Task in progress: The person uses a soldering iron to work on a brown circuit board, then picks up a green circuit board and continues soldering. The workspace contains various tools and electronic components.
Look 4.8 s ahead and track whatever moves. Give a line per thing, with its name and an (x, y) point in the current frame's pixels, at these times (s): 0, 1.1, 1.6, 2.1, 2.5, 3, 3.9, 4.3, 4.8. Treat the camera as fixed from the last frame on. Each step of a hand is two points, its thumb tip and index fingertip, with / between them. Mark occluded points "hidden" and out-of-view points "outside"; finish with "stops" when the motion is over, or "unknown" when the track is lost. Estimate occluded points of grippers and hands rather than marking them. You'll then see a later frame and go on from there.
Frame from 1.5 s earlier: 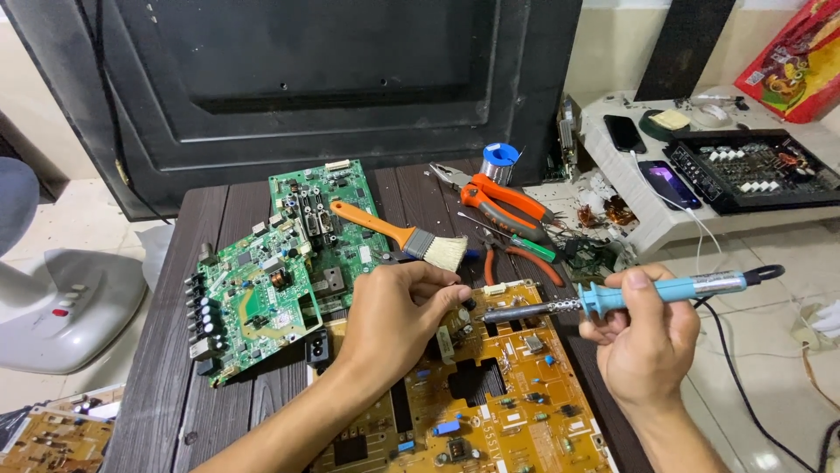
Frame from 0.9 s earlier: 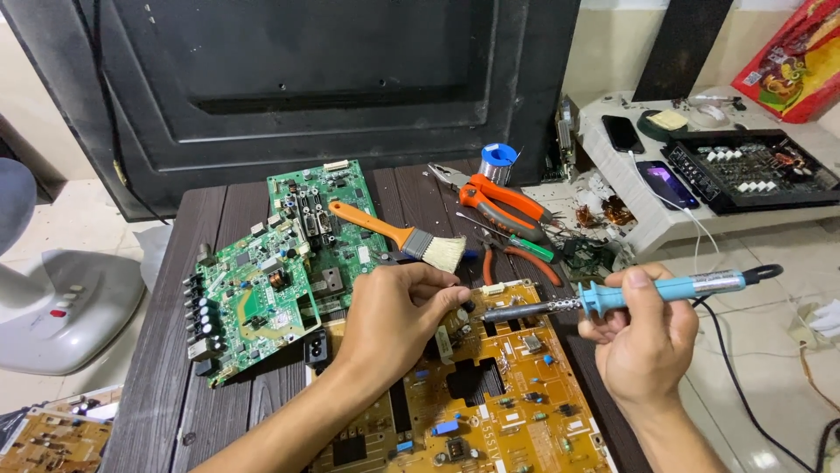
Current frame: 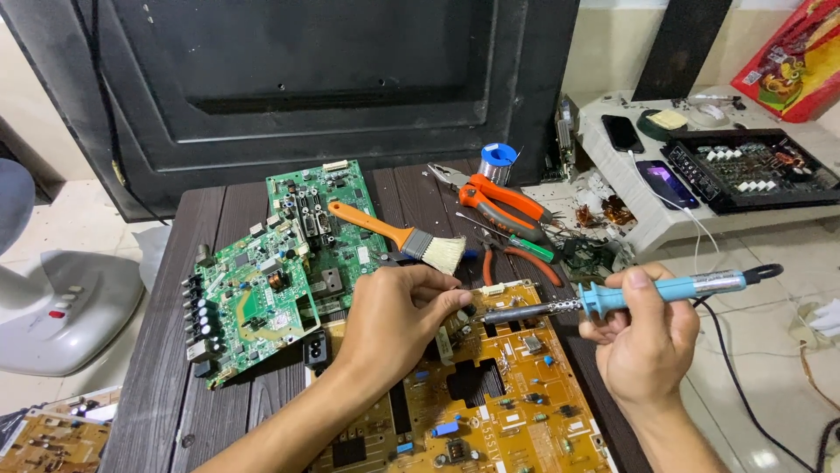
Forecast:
light blue soldering iron: (606, 298) (607, 298) (608, 299) (616, 301) stops
right hand: (633, 276)/(613, 292) (633, 275)/(613, 292) (634, 276)/(614, 292) (646, 279)/(623, 298) (656, 281)/(628, 297) (658, 283)/(630, 299) (659, 282)/(628, 296) stops

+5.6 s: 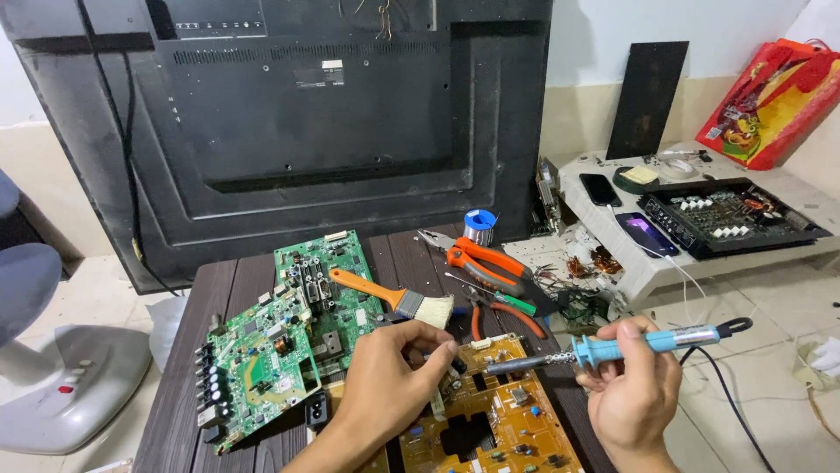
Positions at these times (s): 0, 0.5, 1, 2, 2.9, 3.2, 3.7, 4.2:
light blue soldering iron: (600, 349) (593, 351) (601, 353) (607, 357) (604, 353) (608, 345) (575, 356) (585, 370)
left hand: (454, 345)/(455, 351) (455, 361)/(449, 359) (462, 402)/(453, 386) (457, 396)/(451, 387) (440, 399)/(444, 388) (365, 333)/(367, 322) (314, 318)/(291, 282) (268, 327)/(245, 310)
right hand: (627, 327)/(605, 343) (617, 330)/(597, 348) (621, 327)/(600, 346) (629, 333)/(610, 348) (627, 329)/(608, 345) (634, 324)/(613, 336) (594, 375)/(578, 348) (612, 365)/(590, 354)

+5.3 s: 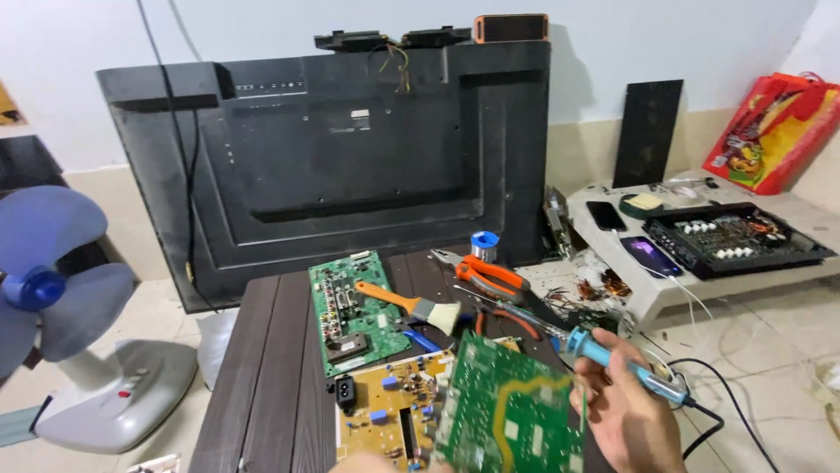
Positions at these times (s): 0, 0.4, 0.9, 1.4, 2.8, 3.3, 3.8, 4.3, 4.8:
light blue soldering iron: (587, 347) (591, 346) (559, 351) (561, 329) hidden hidden outside outside outside
green circuit board with yellow stripe: (512, 409) (541, 416) (475, 375) (467, 368) hidden hidden outside stops
left hand: (462, 459)/(455, 462) (487, 471)/(465, 467) (447, 359)/(412, 344) (482, 415)/(467, 399) unknown
right hand: (618, 352)/(596, 336) (598, 372)/(597, 355) (591, 431)/(579, 354) (529, 382)/(568, 333) unknown

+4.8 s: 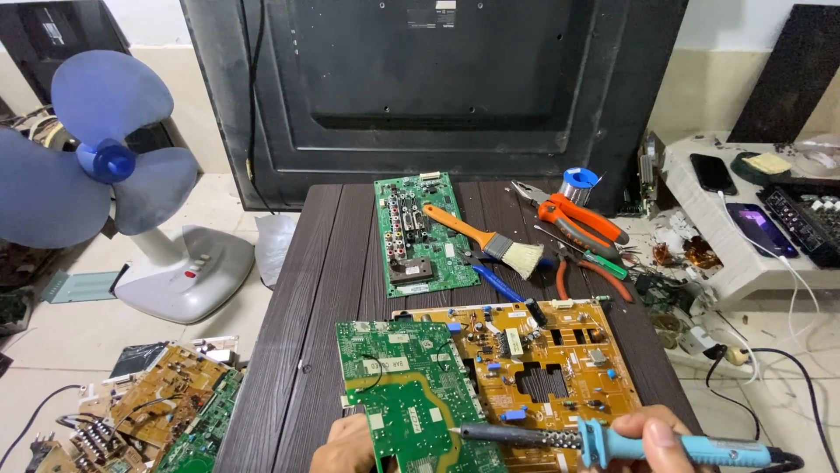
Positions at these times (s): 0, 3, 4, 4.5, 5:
light blue soldering iron: (610, 445) (595, 436) hidden hidden (595, 440)
right hand: (650, 416)/(618, 430) (630, 405)/(599, 422) unknown

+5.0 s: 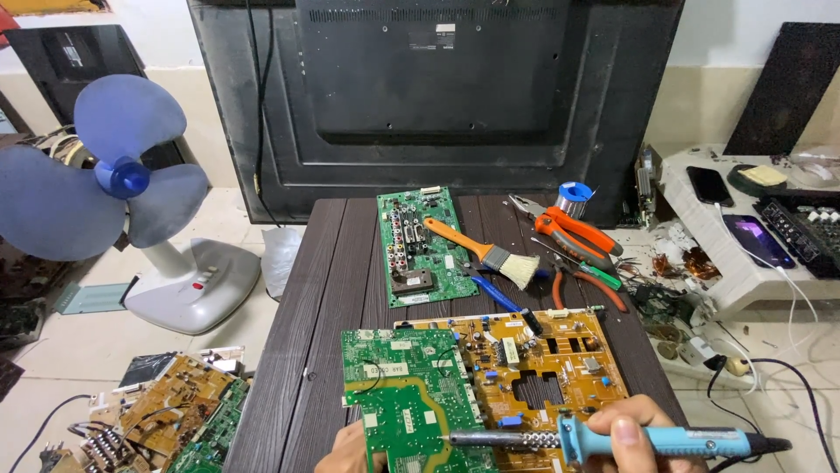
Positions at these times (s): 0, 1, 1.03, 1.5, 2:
light blue soldering iron: (591, 441) (588, 437) (588, 435) (588, 429) (580, 412)
left hand: (400, 450)/(409, 430) (397, 452)/(400, 440) (392, 452)/(395, 444) (406, 463)/(416, 425) (408, 457)/(413, 429)
right hand: (621, 416)/(595, 428) (618, 408)/(592, 424) (618, 408)/(592, 424) (617, 396)/(590, 416) (610, 370)/(582, 393)

